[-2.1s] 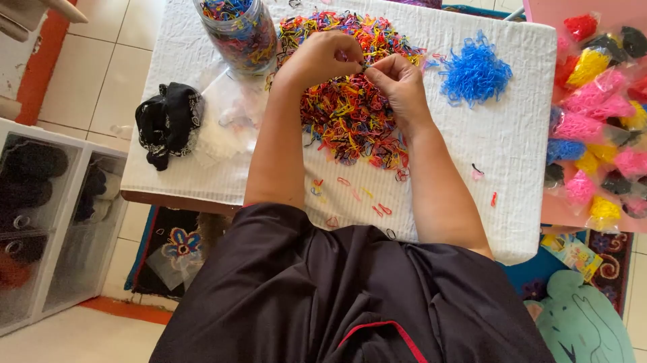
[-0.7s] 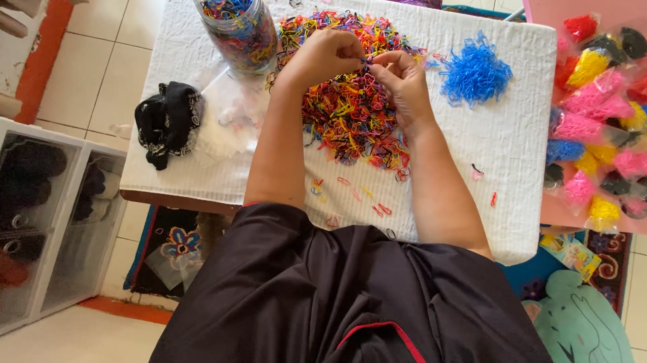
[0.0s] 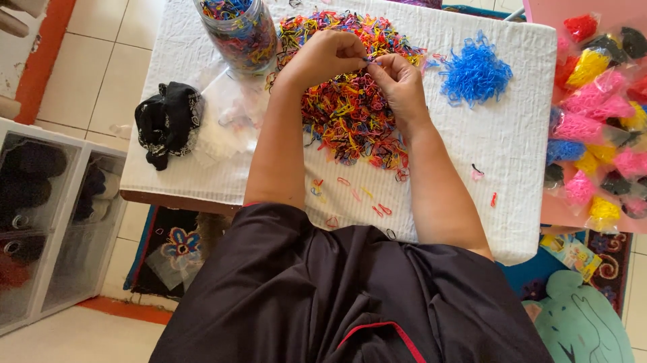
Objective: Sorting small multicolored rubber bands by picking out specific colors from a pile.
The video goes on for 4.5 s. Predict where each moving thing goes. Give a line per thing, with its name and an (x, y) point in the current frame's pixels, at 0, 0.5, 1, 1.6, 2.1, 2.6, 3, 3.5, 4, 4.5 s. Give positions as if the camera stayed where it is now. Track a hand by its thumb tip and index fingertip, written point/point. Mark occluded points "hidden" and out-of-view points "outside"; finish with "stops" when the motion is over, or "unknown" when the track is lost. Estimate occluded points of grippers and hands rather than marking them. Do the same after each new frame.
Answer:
left hand: (361, 63)/(358, 64) (337, 59)/(337, 51) (334, 61)/(331, 52) (356, 58)/(356, 60) (353, 59)/(353, 62) (357, 60)/(354, 64) (366, 73)/(369, 74) (362, 67)/(358, 68) (361, 68)/(359, 69) (370, 59)/(365, 63)
right hand: (370, 65)/(372, 65) (387, 62)/(390, 63) (388, 65)/(399, 67) (396, 71)/(390, 62) (374, 68)/(377, 63) (377, 64)/(377, 62) (375, 63)/(376, 65) (387, 61)/(395, 64) (368, 72)/(369, 63) (373, 65)/(376, 63)

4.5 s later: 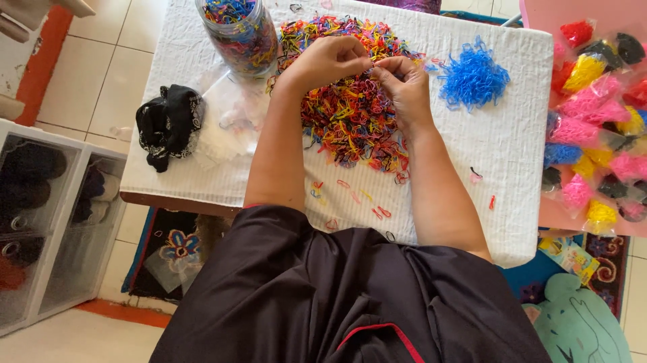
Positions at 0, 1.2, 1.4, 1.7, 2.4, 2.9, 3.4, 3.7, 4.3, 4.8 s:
small bunch of blue rubber bands: hidden (404, 75) (404, 75) (396, 80) hidden hidden hidden hidden (434, 70) (481, 66)
left hand: (370, 62)/(364, 66) (368, 70)/(367, 65) (370, 64)/(365, 65) (367, 63)/(355, 66) (366, 61)/(356, 64) (366, 61)/(358, 62) (367, 63)/(361, 64) (358, 60)/(352, 58) (356, 54)/(356, 54) (354, 53)/(353, 55)
right hand: (373, 69)/(376, 66) (409, 63)/(408, 63) (413, 56)/(407, 64) (394, 62)/(395, 60) (377, 68)/(384, 69) (376, 72)/(383, 68) (371, 73)/(378, 70) (379, 71)/(385, 69) (431, 52)/(440, 50) (475, 62)/(488, 47)

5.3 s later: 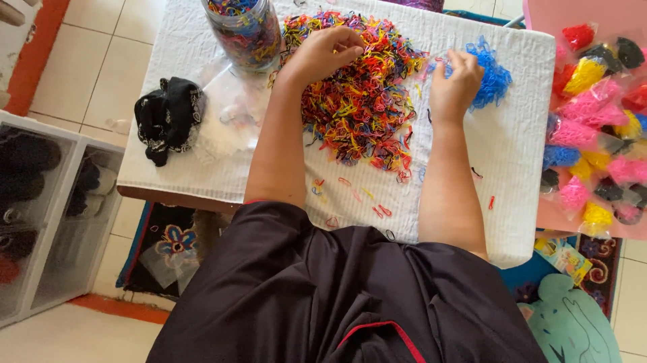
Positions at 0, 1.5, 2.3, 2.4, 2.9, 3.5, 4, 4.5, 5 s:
left hand: (360, 50)/(360, 51) (362, 56)/(363, 56) (370, 72)/(362, 75) (370, 71)/(362, 75) (357, 93)/(348, 81) (359, 75)/(351, 76) (363, 68)/(353, 76) (369, 66)/(339, 70) (332, 59)/(334, 61)
right hand: (444, 61)/(449, 50) (385, 79)/(383, 72) (378, 72)/(378, 66) (377, 72)/(377, 68) (383, 70)/(379, 65) (365, 83)/(364, 77) (374, 76)/(375, 66) (366, 74)/(370, 63) (398, 62)/(398, 56)

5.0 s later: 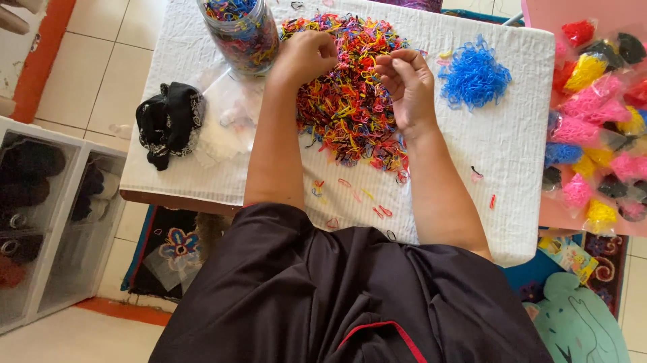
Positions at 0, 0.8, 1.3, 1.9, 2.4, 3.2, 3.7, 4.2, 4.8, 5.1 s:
small bunch of blue rubber bands: hidden hidden hidden hidden hidden hidden hidden hidden (385, 62) (396, 74)
left hand: (330, 61)/(332, 62) (358, 70)/(355, 69) (359, 73)/(361, 72) (362, 65)/(356, 66) (345, 48)/(346, 48) (348, 63)/(344, 61) (356, 71)/(356, 74) (354, 64)/(352, 66) (332, 49)/(337, 50) (325, 63)/(326, 62)
right hand: (395, 62)/(395, 56) (373, 68)/(375, 64) (374, 68)/(377, 71) (384, 63)/(380, 59) (378, 65)/(383, 51) (378, 66)/(377, 58) (367, 72)/(366, 73) (378, 63)/(373, 52) (391, 59)/(394, 59) (400, 63)/(400, 60)

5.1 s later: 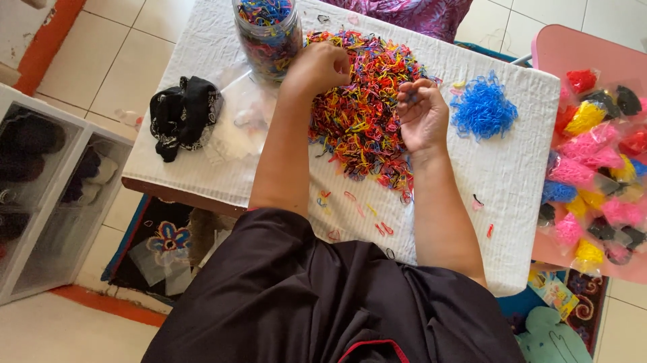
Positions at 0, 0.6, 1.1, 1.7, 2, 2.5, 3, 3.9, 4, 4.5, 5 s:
left hand: (344, 79)/(345, 79) (352, 82)/(354, 79) (366, 88)/(362, 83) (371, 86)/(372, 84) (334, 73)/(345, 72) (359, 74)/(357, 76) (360, 69)/(364, 67) (371, 84)/(367, 82) (373, 84)/(368, 81) (370, 77)/(374, 70) (351, 87)/(352, 80)
right hand: (418, 90)/(418, 86) (393, 88)/(395, 91) (389, 90)/(390, 90) (379, 92)/(381, 94) (389, 89)/(394, 95) (407, 98)/(412, 91) (391, 88)/(396, 91) (391, 89)/(395, 89) (388, 88)/(392, 87) (395, 85)/(399, 87) (418, 88)/(412, 84)

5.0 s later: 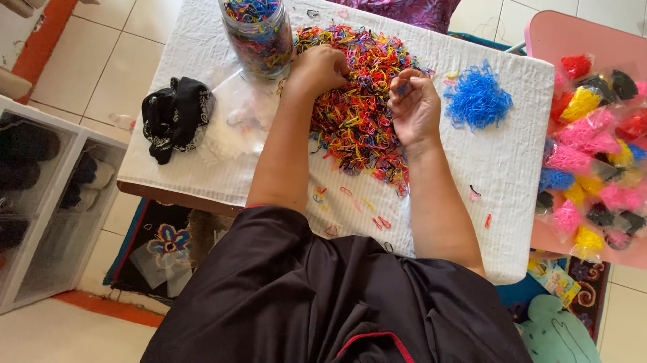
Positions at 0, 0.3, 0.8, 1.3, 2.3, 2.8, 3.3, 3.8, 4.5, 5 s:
small bunch of blue rubber bands: (403, 89) hidden hidden hidden hidden hidden (403, 89) (408, 94) (417, 93) (424, 92)
left hand: (343, 82)/(344, 75) (355, 78)/(351, 73) (362, 81)/(359, 77) (367, 81)/(360, 79) (375, 79)/(370, 79) (376, 85)/(374, 83) (354, 61)/(358, 53) (379, 73)/(379, 74) (365, 53)/(368, 51) (384, 85)/(390, 77)
right hand: (411, 80)/(404, 76) (390, 79)/(395, 80) (376, 83)/(379, 80) (384, 80)/(385, 80) (389, 77)/(388, 76) (382, 79)/(383, 77) (403, 82)/(406, 80) (411, 70)/(404, 73) (395, 77)/(397, 81) (432, 82)/(432, 76)

